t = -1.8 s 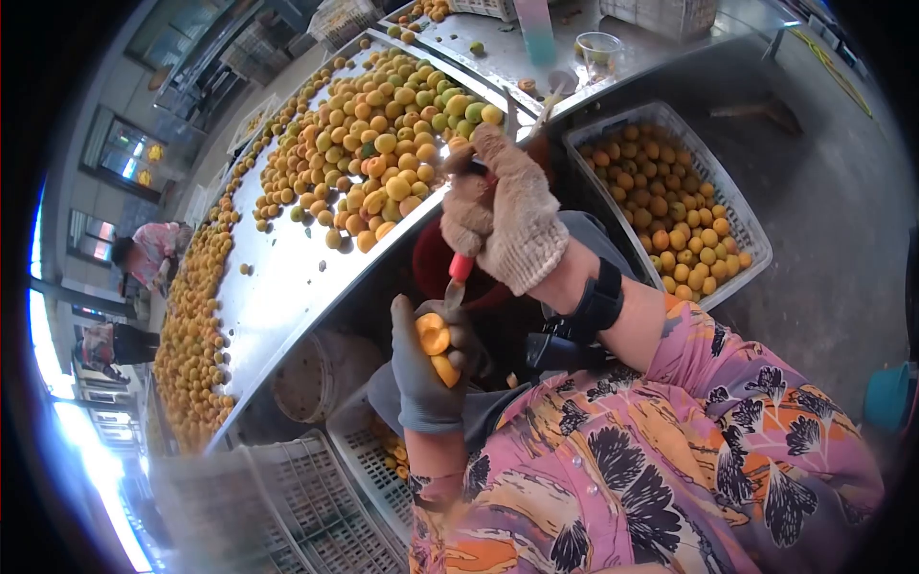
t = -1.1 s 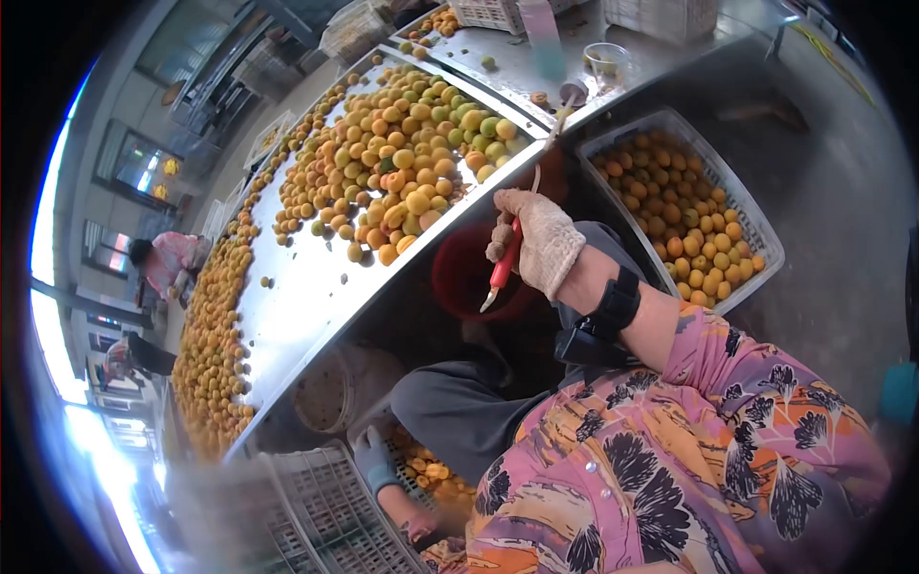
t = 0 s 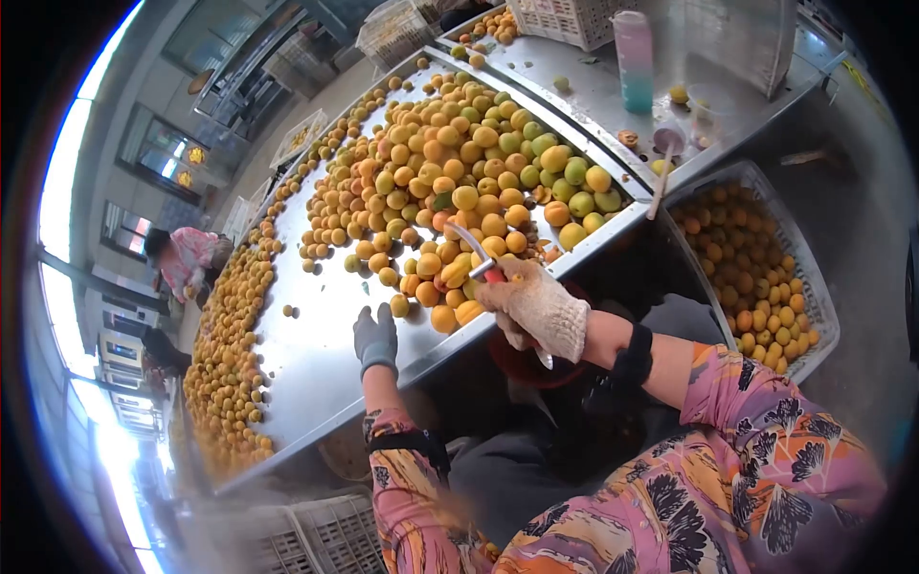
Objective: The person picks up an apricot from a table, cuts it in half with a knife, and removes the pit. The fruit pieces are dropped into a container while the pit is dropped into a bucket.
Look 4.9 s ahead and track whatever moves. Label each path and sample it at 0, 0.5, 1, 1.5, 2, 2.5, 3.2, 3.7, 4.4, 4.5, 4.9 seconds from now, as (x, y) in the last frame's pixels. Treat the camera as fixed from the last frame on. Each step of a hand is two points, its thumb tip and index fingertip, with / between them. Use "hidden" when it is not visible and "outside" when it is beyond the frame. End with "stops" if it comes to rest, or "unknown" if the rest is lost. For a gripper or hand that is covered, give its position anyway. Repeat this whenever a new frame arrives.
red-handled curved knife: (488, 268) (489, 262) (495, 286) (465, 328) (473, 326) (479, 326) (476, 334) (476, 332) (470, 329) (469, 329) (475, 335)
yellow apricot: (399, 306) (400, 305) (485, 297) (452, 329) (465, 335) (447, 326) (446, 322) (453, 318) (440, 312) (440, 316) (452, 318)
left hand: (383, 306)/(372, 311) (410, 302)/(406, 303) (458, 290)/(479, 267) (434, 320)/(453, 317) (458, 322)/(460, 327) (412, 322)/(447, 302) (421, 322)/(442, 302) (432, 319)/(454, 295) (429, 311)/(441, 293) (428, 313)/(436, 294) (425, 311)/(458, 296)
right hand: (478, 290)/(487, 291) (479, 272)/(476, 278) (499, 303)/(486, 260) (477, 343)/(463, 297) (480, 343)/(479, 326) (474, 336)/(478, 299) (469, 349)/(473, 313) (472, 341)/(478, 318) (466, 343)/(469, 299) (468, 346)/(468, 301) (474, 348)/(478, 304)

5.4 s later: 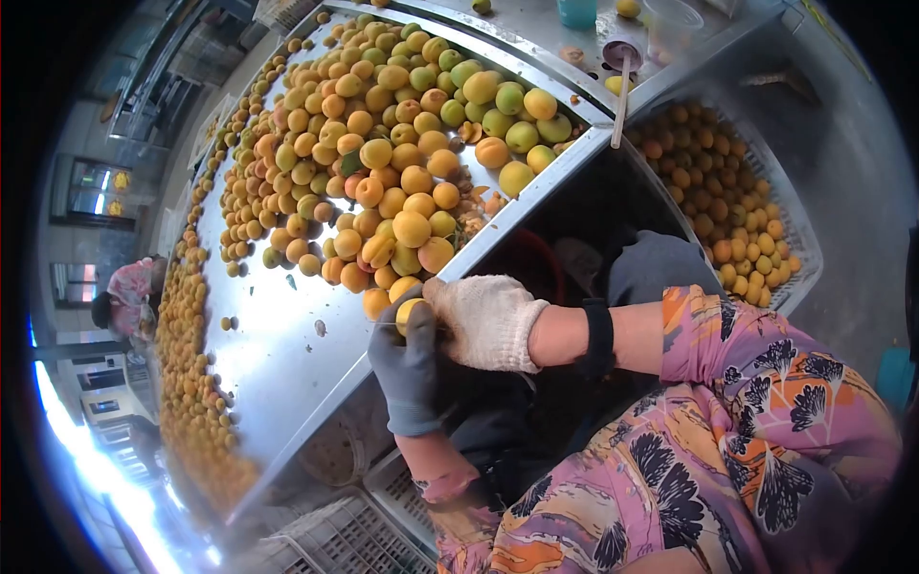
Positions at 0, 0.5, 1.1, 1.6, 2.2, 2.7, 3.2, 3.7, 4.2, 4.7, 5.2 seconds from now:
red-handled curved knife: (435, 324) (433, 330) (448, 326) (440, 320) (440, 309) (444, 309) (453, 305) (447, 308) (444, 315) (440, 316) (435, 316)
yellow apricot: (411, 316) (415, 322) (434, 320) (396, 322) (407, 308) (418, 309) (429, 307) (422, 310) (423, 319) (407, 316) (406, 309)
left hand: (408, 306)/(415, 296) (439, 314)/(422, 302) (455, 314)/(433, 284) (373, 319)/(381, 276) (424, 308)/(403, 275) (447, 311)/(400, 271) (451, 309)/(412, 271) (429, 312)/(425, 282) (453, 316)/(416, 289) (381, 310)/(404, 279) (399, 308)/(385, 271)
right hand: (439, 335)/(442, 304) (438, 335)/(439, 314) (477, 327)/(468, 317) (455, 328)/(435, 311) (457, 319)/(439, 300) (459, 318)/(445, 303) (455, 311)/(450, 300) (454, 320)/(434, 298) (462, 327)/(446, 309) (461, 322)/(438, 288) (447, 324)/(414, 264)

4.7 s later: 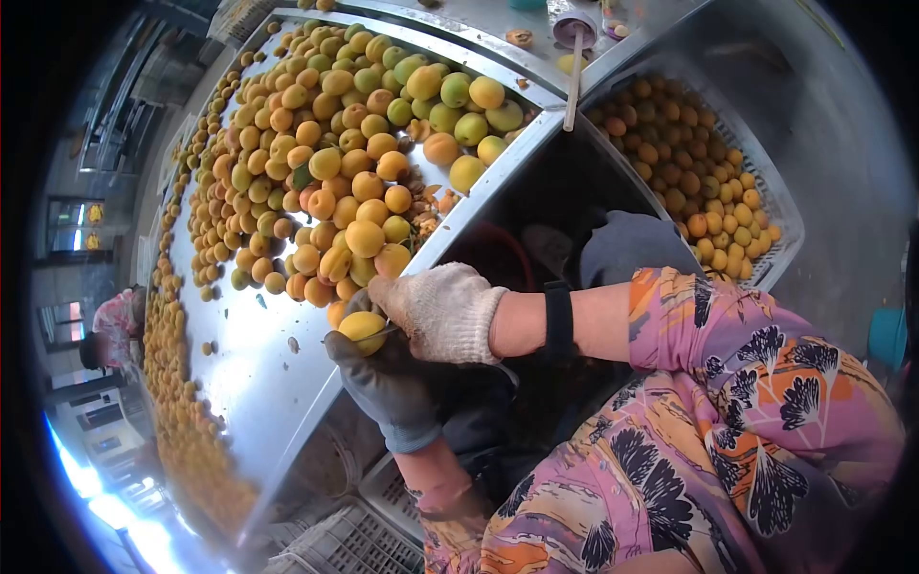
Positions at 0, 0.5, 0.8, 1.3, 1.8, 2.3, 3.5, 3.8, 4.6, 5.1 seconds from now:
red-handled curved knife: (396, 327) (391, 329) (402, 331) (393, 344) (397, 336) (416, 324) (394, 276) (390, 281) (387, 249) (371, 324)
yellow apricot: (362, 333) (357, 328) (380, 329) (372, 337) (383, 334) (394, 330) (366, 307) (361, 315) (362, 343) (351, 356)
left hand: (332, 332)/(357, 294) (346, 330)/(335, 290) (350, 324)/(361, 289) (385, 330)/(374, 309) (404, 326)/(389, 311) (403, 324)/(385, 289) (395, 328)/(381, 297) (385, 317)/(373, 292) (320, 339)/(354, 296) (302, 352)/(346, 312)
right hand: (418, 332)/(392, 299) (404, 336)/(365, 278) (421, 331)/(391, 292) (413, 335)/(395, 314) (414, 326)/(403, 302) (427, 332)/(425, 322) (381, 331)/(343, 283) (371, 340)/(338, 298) (351, 288)/(353, 278) (364, 328)/(385, 334)

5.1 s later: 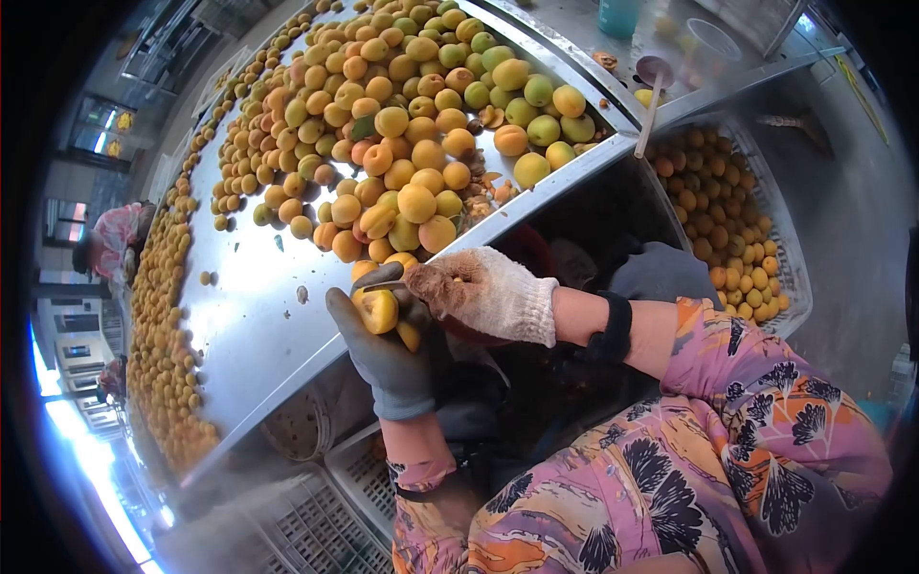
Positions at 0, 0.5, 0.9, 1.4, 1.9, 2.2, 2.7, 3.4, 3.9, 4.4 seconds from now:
red-handled curved knife: (414, 284) (409, 305) (418, 321) (416, 334) (447, 356) (439, 287) (474, 203) (537, 135) (496, 152) (490, 183)
yellow apricot: (382, 313) (381, 318) (380, 320) (383, 321) (380, 318) (379, 316) (410, 302) (475, 309) (479, 324) (496, 364)
left hand: (329, 296)/(388, 266) (327, 306)/(382, 274) (337, 311)/(379, 286) (357, 305)/(381, 286) (341, 291)/(382, 277) (340, 299)/(374, 270) (363, 281)/(413, 249) (448, 285)/(455, 261) (496, 306)/(456, 262) (453, 303)/(506, 290)
right hand: (409, 286)/(422, 299) (397, 281)/(427, 330) (404, 293)/(440, 352) (385, 310)/(430, 353) (394, 352)/(437, 378) (413, 256)/(440, 315) (444, 179)/(446, 203) (495, 139)/(474, 135) (455, 156)/(434, 162) (480, 126)/(461, 193)

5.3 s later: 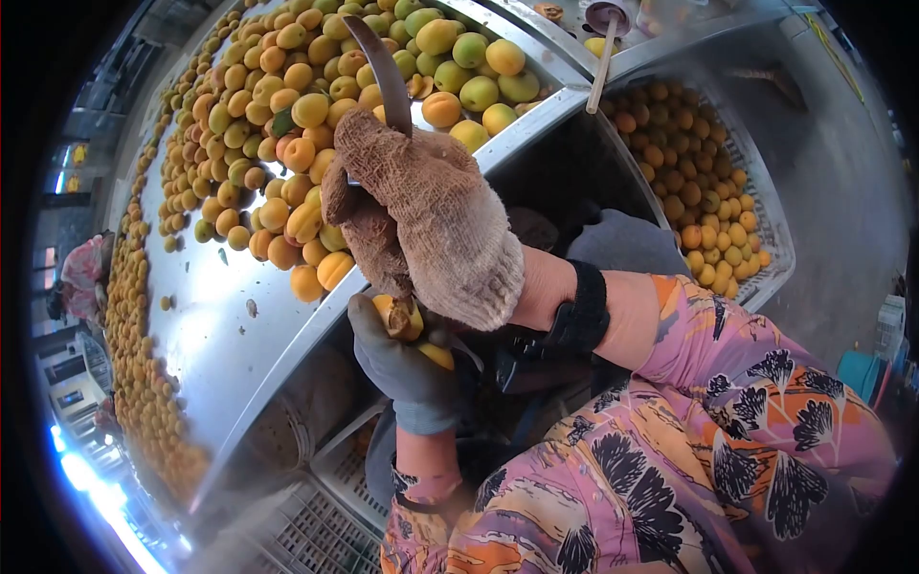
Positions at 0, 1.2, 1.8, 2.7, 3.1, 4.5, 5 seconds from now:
red-handled curved knife: (399, 141) (356, 262) (365, 290) (369, 197) (338, 222) (333, 284) (339, 291)
yellow apricot: (404, 323) (327, 308) (325, 317) (253, 370) hidden hidden hidden
orange apricot: (336, 270) (336, 270) (336, 270) (336, 270) (336, 270) (317, 336) (327, 315)
left hand: (358, 297)/(390, 277) (290, 303)/(315, 258) (290, 312)/(322, 271) (210, 358)/(237, 318) (267, 397)/(260, 395) (273, 351)/(293, 276) (275, 301)/(317, 253)
right hand: (330, 179)/(324, 177) (310, 262)/(348, 293) (332, 330)/(352, 330) (345, 221)/(352, 196) (347, 241)/(324, 215) (337, 314)/(291, 251) (364, 309)/(340, 252)

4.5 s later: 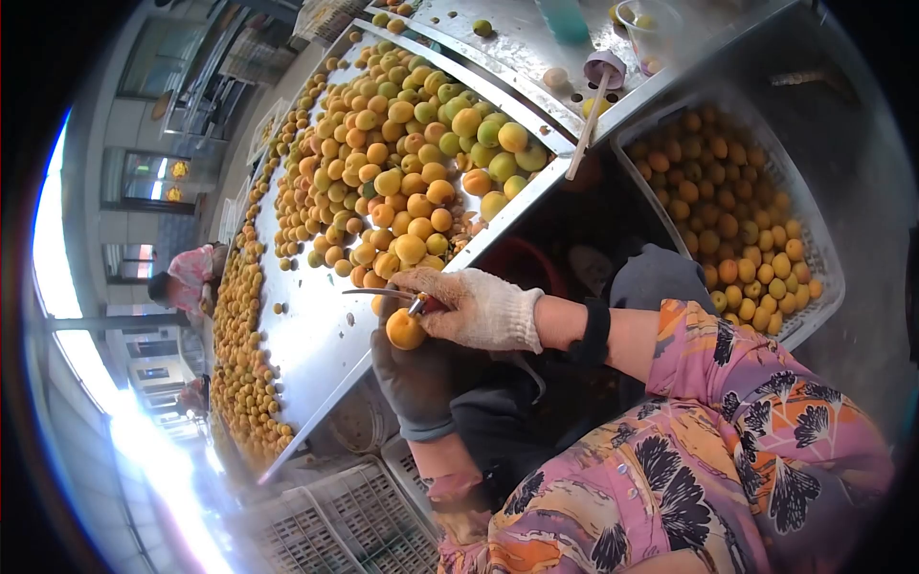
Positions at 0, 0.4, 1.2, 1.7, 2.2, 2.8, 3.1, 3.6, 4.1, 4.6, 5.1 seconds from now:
red-handled curved knife: (421, 300) (425, 305) (493, 284) (465, 331) (446, 360) (436, 368) (440, 375) (454, 369) (492, 340) (487, 355) (481, 370)
orange apricot: (405, 330) (416, 322) (464, 312) (419, 317) (409, 348) (397, 345) (406, 350) (415, 348) (473, 322) (478, 312) (472, 348)
left hand: (375, 340)/(394, 294) (380, 309)/(412, 279) (454, 295)/(470, 286) (387, 336)/(402, 297) (370, 376)/(385, 321) (365, 368)/(384, 322) (378, 373)/(404, 331) (373, 366)/(410, 326) (473, 351)/(459, 320) (495, 345)/(463, 308) (475, 374)/(454, 340)
right hand: (421, 320)/(393, 277) (440, 318)/(427, 279) (494, 332)/(474, 315) (457, 355)/(459, 284) (439, 379)/(431, 317) (436, 390)/(423, 324) (444, 392)/(436, 336) (453, 385)/(448, 322) (477, 360)/(485, 338) (476, 339)/(485, 315) (466, 399)/(469, 368)

